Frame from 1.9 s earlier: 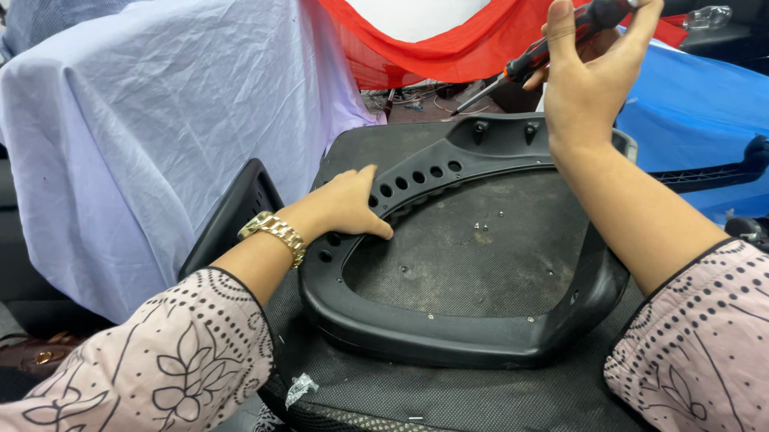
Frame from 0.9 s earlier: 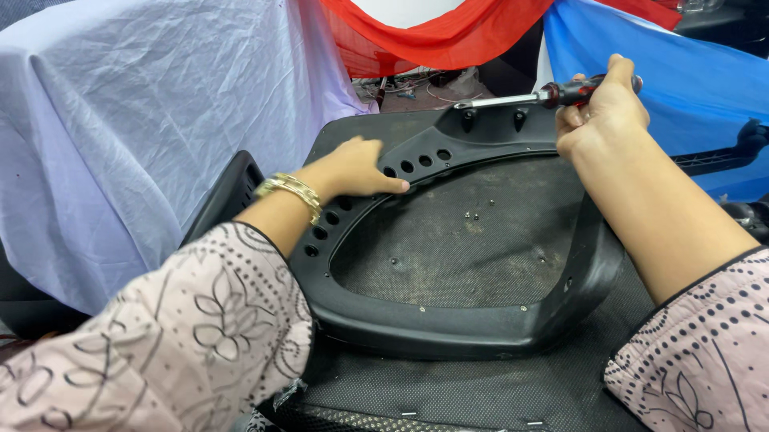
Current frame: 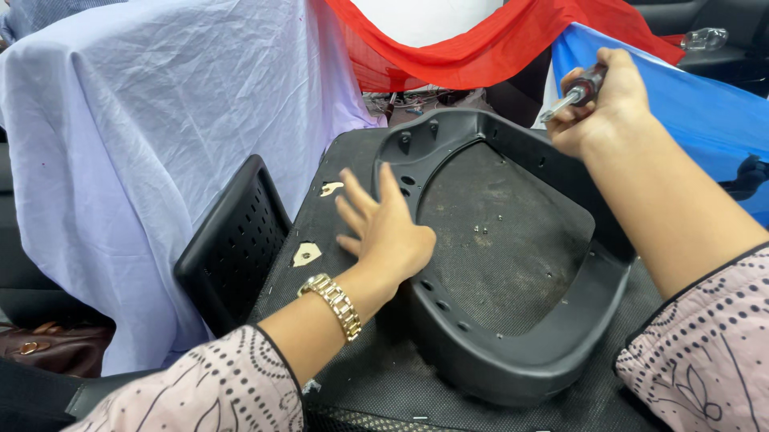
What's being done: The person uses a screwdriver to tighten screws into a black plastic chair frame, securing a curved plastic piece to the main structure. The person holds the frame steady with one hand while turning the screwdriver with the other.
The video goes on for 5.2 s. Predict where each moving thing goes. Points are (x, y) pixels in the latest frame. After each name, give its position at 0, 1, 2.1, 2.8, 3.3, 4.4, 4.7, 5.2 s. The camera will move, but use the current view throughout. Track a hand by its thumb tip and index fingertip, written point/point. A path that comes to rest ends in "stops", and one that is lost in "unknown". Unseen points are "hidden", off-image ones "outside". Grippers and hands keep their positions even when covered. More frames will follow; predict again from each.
red and black screwdriver: (578, 92) (546, 143) (496, 115) (462, 91) (454, 97) (462, 96) (456, 101) (450, 103)
black plastic chair frame with holes: (408, 178) (423, 250) (442, 255) (440, 249) (439, 252) (442, 257) stops
left hand: (424, 233)/(385, 165) (490, 205)/(434, 227) (420, 180)/(412, 182) (390, 146)/(420, 177) (386, 152)/(416, 179) (393, 153)/(398, 181) stops
right hand: (603, 49)/(592, 77) (554, 107)/(541, 126) (542, 72)/(526, 101) (454, 60)/(502, 6) (443, 71)/(488, 20) (447, 78)/(499, 14) (437, 91)/(484, 29) (431, 91)/(475, 34)

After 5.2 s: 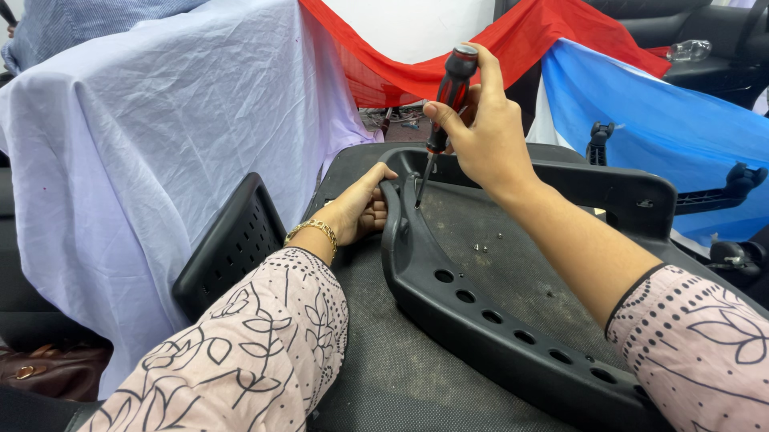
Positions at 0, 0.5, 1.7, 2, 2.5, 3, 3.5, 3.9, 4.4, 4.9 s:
red and black screwdriver: (445, 118) (446, 116) (430, 122) (443, 126) (419, 125) (434, 121) stops
left hand: (393, 170)/(397, 196) (392, 171)/(397, 197) (389, 173)/(373, 198) (390, 173)/(373, 197) (389, 173)/(371, 195) (388, 173)/(370, 194) (392, 175)/(383, 193) (391, 175)/(381, 195) (390, 175)/(368, 195) (391, 174)/(374, 194)
right hand: (425, 107)/(467, 51) (428, 102)/(473, 44) (425, 102)/(447, 32) (417, 107)/(451, 46) (406, 105)/(420, 47) (417, 95)/(442, 36) (429, 103)/(448, 40) (430, 104)/(446, 35) (433, 100)/(440, 41) (436, 97)/(439, 37)

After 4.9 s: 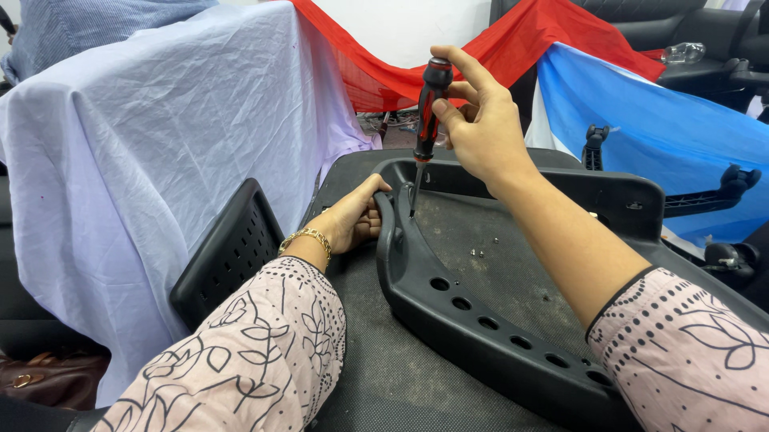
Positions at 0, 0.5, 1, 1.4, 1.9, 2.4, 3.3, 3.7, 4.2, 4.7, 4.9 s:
left hand: (388, 181)/(372, 201) (388, 182)/(386, 206) (387, 183)/(386, 205) (387, 183)/(380, 206) (387, 184)/(385, 206) (385, 185)/(382, 207) (386, 184)/(385, 203) stops
right hand: (431, 106)/(433, 47) (443, 105)/(454, 49) (439, 101)/(441, 42) (435, 100)/(437, 47) (435, 100)/(443, 53) (431, 105)/(446, 56) (427, 110)/(452, 57) (444, 104)/(453, 50) (432, 104)/(448, 48) (432, 110)/(448, 47) (419, 120)/(453, 57)

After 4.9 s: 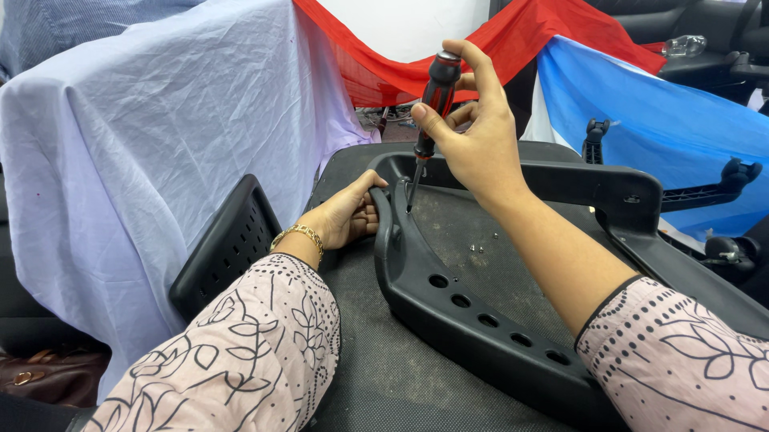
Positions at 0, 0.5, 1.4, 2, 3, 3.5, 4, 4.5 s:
right hand: (416, 115)/(451, 50) (421, 106)/(453, 43) (432, 109)/(449, 40) (413, 111)/(431, 45) (401, 121)/(421, 53) (408, 115)/(431, 45) (421, 109)/(450, 45) (421, 105)/(441, 43)

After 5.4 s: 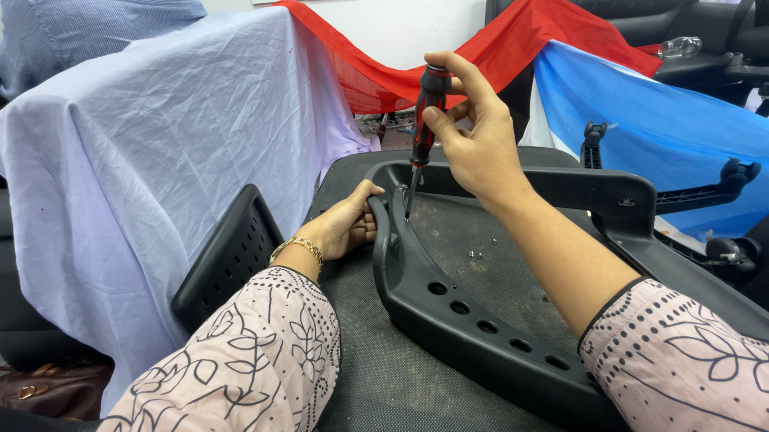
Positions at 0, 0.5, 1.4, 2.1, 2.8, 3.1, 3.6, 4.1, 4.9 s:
right hand: (421, 114)/(427, 57) (410, 117)/(416, 62) (401, 113)/(421, 72) (411, 113)/(418, 69) (404, 122)/(422, 70) (410, 117)/(432, 64) (404, 133)/(427, 74) (407, 124)/(429, 70) (430, 118)/(440, 57)

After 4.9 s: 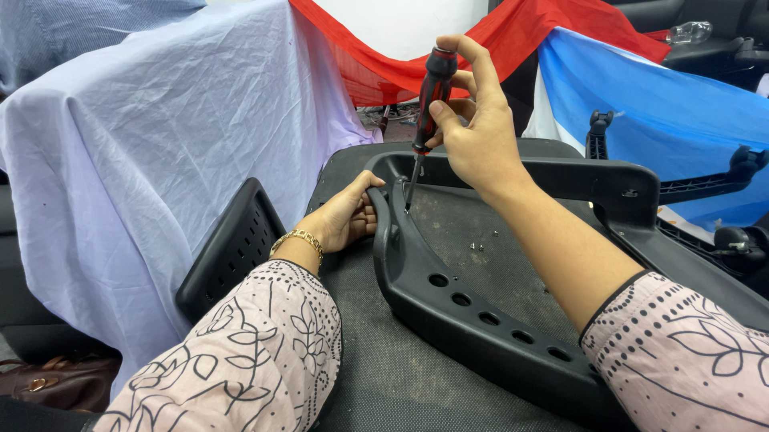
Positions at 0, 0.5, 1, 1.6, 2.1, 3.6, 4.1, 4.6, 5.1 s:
red and black screwdriver: (427, 124) (427, 121) (429, 122) (428, 124) (429, 126) (421, 129) (424, 128) (431, 123) (467, 88)
right hand: (432, 105)/(441, 41) (431, 100)/(442, 40) (432, 96)/(442, 39) (435, 93)/(449, 37) (428, 106)/(450, 45) (403, 118)/(425, 50) (415, 104)/(429, 45) (429, 103)/(450, 33) (451, 86)/(504, 16)

